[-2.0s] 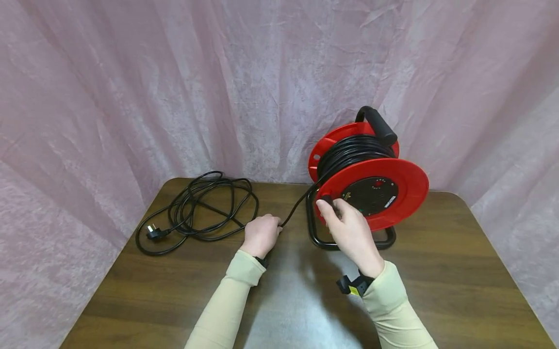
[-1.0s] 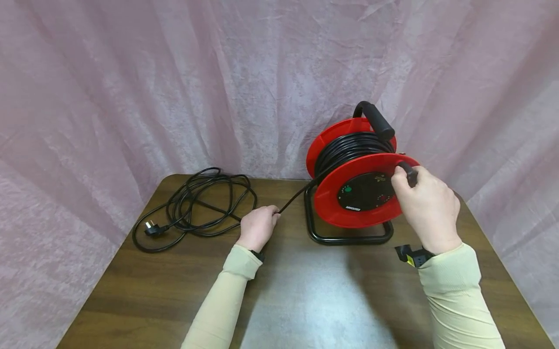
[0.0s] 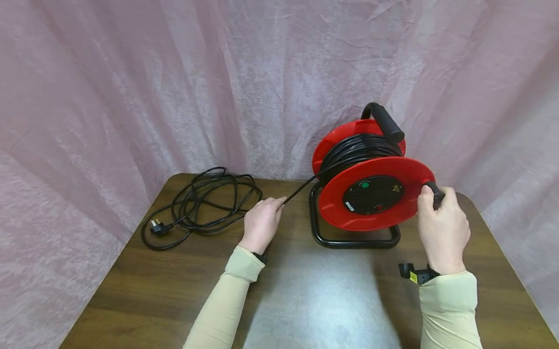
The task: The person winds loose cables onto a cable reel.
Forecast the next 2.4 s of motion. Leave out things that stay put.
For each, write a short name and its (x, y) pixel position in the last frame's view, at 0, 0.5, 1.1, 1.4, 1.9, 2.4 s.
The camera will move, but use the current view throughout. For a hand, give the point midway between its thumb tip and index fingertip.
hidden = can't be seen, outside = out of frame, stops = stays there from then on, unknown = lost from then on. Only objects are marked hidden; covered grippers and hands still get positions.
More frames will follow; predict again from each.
right hand: (428, 191) (427, 198) (419, 218) (418, 221) stops

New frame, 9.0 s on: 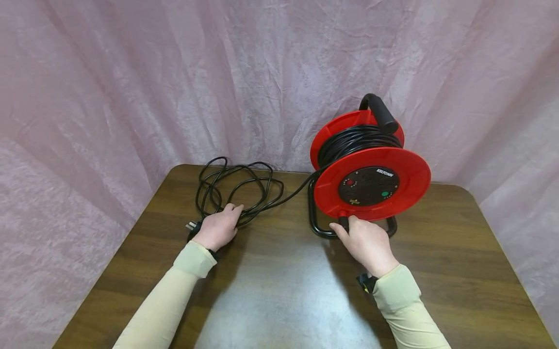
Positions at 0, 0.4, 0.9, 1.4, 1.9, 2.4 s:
left hand: (238, 218) (228, 213) (221, 224) (203, 235) (203, 223) unknown

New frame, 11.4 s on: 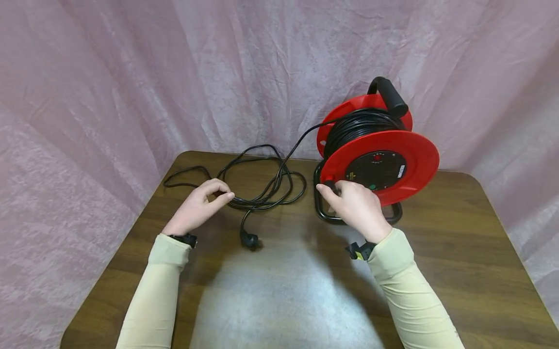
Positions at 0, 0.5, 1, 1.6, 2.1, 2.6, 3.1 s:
left hand: (231, 199) (225, 213) (232, 217) (236, 213) (236, 209) (239, 205) unknown
right hand: (324, 194) (328, 177) (338, 168) (366, 156) (376, 155) (390, 154) unknown

